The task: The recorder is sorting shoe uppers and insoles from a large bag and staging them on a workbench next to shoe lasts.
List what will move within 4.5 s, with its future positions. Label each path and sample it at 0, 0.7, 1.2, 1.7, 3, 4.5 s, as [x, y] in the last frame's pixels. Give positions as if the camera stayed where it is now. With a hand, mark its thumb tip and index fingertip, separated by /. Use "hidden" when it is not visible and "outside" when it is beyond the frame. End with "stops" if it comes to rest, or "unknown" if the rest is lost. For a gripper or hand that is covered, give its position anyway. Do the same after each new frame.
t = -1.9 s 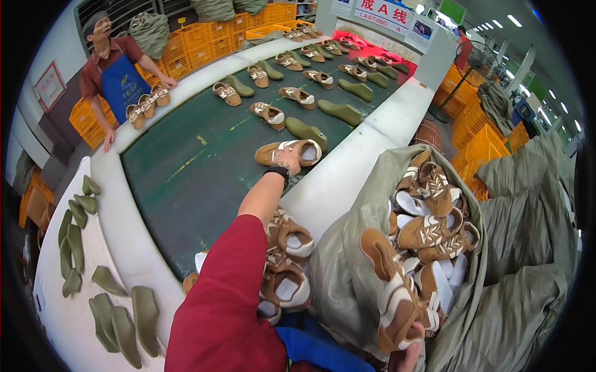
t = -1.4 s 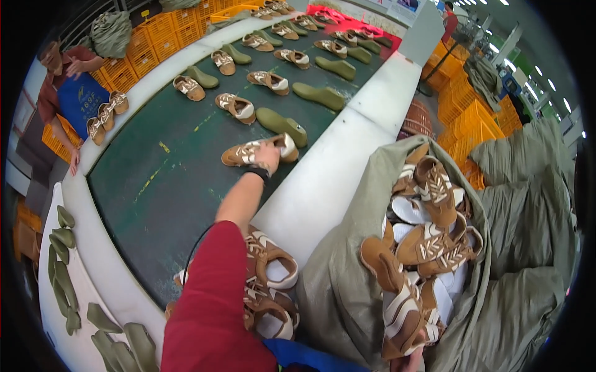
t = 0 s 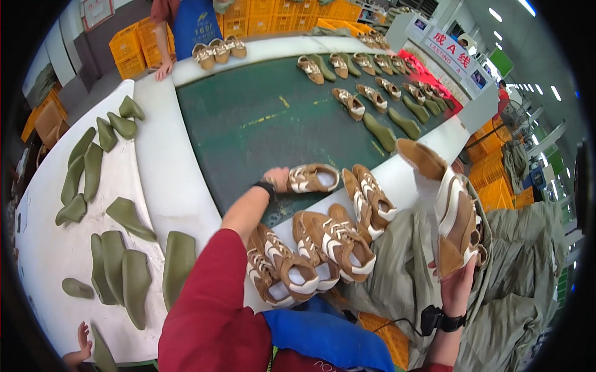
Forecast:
brown and white shoe upper: [311, 179] [379, 241] [337, 202] [333, 188] [385, 269] [351, 215]
brown and white shoe upper: [447, 206] [345, 157] [162, 128] [162, 128] hidden hidden
olive green shoe last: [178, 268] [178, 268] [178, 268] [179, 265] [290, 244] [297, 158]
left hand: [289, 188]/[286, 174] [332, 230]/[347, 207] [216, 339]/[199, 328] [182, 301]/[160, 284] [285, 287]/[294, 269] [290, 284]/[273, 256]
right hand: [476, 255]/[459, 240] [351, 140]/[353, 141] [246, 168]/[228, 146] [350, 203]/[344, 177] [524, 268]/[538, 236] [348, 203]/[356, 199]

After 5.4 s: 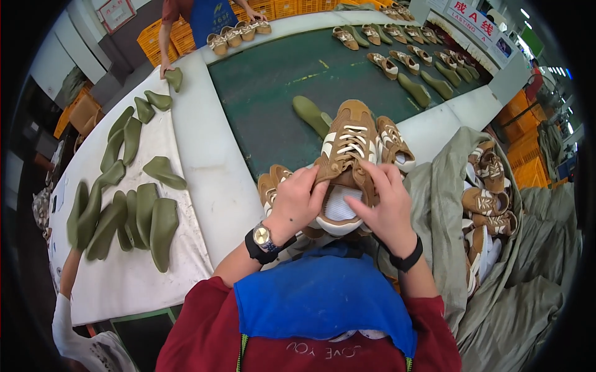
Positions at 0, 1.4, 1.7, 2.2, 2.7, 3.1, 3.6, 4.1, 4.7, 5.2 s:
brown and white shoe upper: [346, 163] [279, 119] [279, 90] [291, 88] [287, 92] stops
brown and white shoe upper: hidden hidden hidden [481, 233] [513, 183] [400, 156] [355, 169] [372, 181] [371, 190] [371, 190]
brown and white shoe upper: hidden hidden hidden hidden hidden hidden hidden hidden [487, 213] [431, 164]
left hand: [323, 182]/[323, 169] [280, 149]/[273, 135] [282, 106]/[275, 101] [284, 101]/[282, 91] [366, 166]/[375, 149] [380, 126]/[393, 134] [342, 122]/[352, 140] [337, 214]/[342, 180] [381, 198]/[390, 157] [373, 184]/[370, 156]
right hand: [359, 192]/[365, 169] [395, 175]/[401, 154] [461, 196]/[465, 186] [485, 240]/[495, 235] [530, 207]/[527, 201] [444, 211]/[453, 183] [378, 225]/[392, 199] [422, 217]/[428, 198] [490, 225]/[496, 208] [427, 192]/[453, 163]

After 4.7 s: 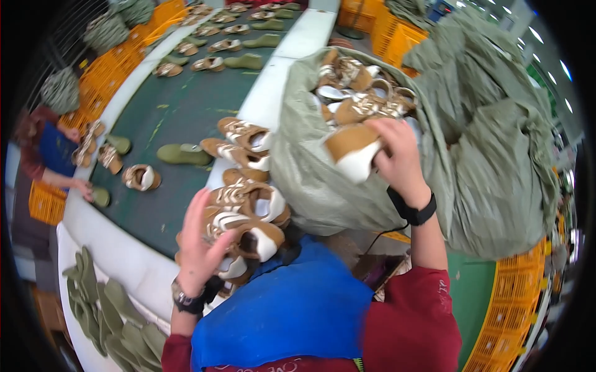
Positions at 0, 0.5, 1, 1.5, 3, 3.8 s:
brown and white shoe upper: [359, 149] [165, 251] [169, 277] [105, 271] [83, 281] [83, 281]
brown and white shoe upper: hidden hidden hidden hidden [208, 251] [100, 276]
left hand: [234, 236]/[210, 196] [210, 239]/[200, 206] [208, 241]/[175, 208] [119, 253]/[107, 244] [155, 232]/[175, 205] [117, 281]/[105, 276]
right hand: [380, 148]/[372, 128] [257, 205]/[259, 151] [228, 213]/[222, 195] [366, 165]/[362, 150] [275, 218]/[259, 200] [376, 140]/[371, 132]

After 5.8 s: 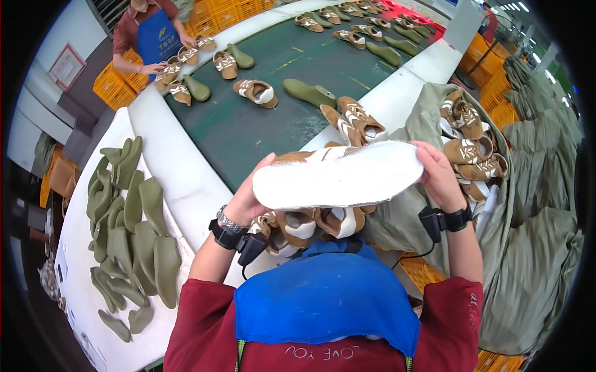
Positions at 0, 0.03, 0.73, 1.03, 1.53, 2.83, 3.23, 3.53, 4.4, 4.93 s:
brown and white shoe upper: [337, 175] [333, 172] [156, 147] stops
olive green shoe last: hidden hidden [145, 253] [144, 265] [237, 187] [242, 130] [256, 121] stops
brown and white shoe upper: [361, 120] [361, 120] [361, 120] [361, 120] [361, 120] [354, 110] [371, 102] [284, 117] [293, 150] [299, 162]
left hand: [272, 155]/[291, 166] [267, 156]/[289, 167] [162, 195]/[141, 187] [165, 232]/[149, 232] [204, 222]/[222, 209] [254, 121]/[237, 118] [264, 128]/[253, 116] [301, 159]/[276, 123] [273, 185]/[264, 163] [297, 219]/[286, 198]
right hand: [421, 148]/[405, 143] [416, 146]/[401, 142] [414, 176]/[407, 172] [412, 170]/[406, 166] [335, 163]/[330, 128] [377, 141]/[371, 129] [382, 119]/[382, 116] [318, 178]/[311, 164] [312, 165]/[308, 148] [304, 166]/[285, 143]

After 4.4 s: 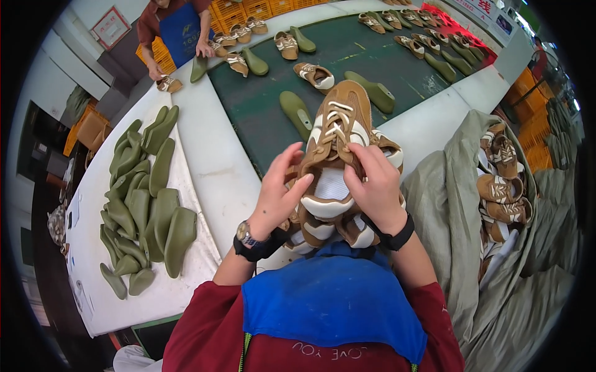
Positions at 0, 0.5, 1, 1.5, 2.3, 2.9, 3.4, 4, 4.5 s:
brown and white shoe upper: [335, 149] [338, 162] [289, 132] [267, 100] [302, 101] stops
brown and white shoe upper: hidden hidden hidden hidden hidden hidden [518, 248] [462, 228] [422, 213]
left hand: [308, 178]/[304, 154] [323, 217]/[317, 193] [286, 168]/[279, 155] [275, 116]/[277, 106] unknown
right hand: [351, 168]/[351, 150] [342, 167]/[329, 140] [374, 160]/[374, 133] [456, 216]/[472, 205] [447, 219]/[458, 214] [476, 276]/[485, 255] [505, 270]/[511, 264] [521, 239]/[512, 230] [512, 220]/[497, 214]

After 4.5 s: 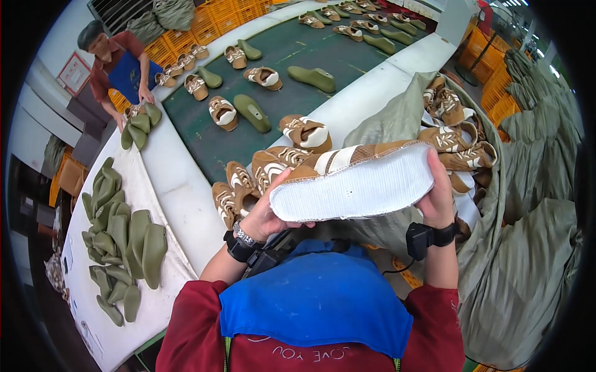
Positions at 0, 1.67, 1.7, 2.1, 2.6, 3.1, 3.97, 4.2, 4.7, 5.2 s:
brown and white shoe upper: [352, 181] [151, 153] stops
brown and white shoe upper: hidden [444, 202] [449, 204] [477, 174] [369, 176] [307, 178] [294, 121] [300, 97] [330, 123] [350, 124]
brown and white shoe upper: hidden hidden hidden hidden hidden hidden hidden hidden [439, 182] [475, 162]
left hand: [281, 167]/[316, 183] [323, 219]/[334, 202] [325, 219]/[337, 202] [335, 200]/[347, 174] [307, 179]/[309, 159] [290, 233]/[272, 183] [304, 143]/[286, 128] [318, 121]/[307, 110] [337, 148]/[331, 132] [351, 183]/[359, 150]
right hand: [431, 149]/[410, 149] [433, 225]/[437, 223] [443, 221]/[445, 221] [504, 223]/[499, 227] [431, 186]/[429, 168] [364, 163]/[357, 154] [479, 195]/[476, 190] [469, 190]/[466, 186] [448, 187]/[452, 177] [510, 170]/[508, 164]

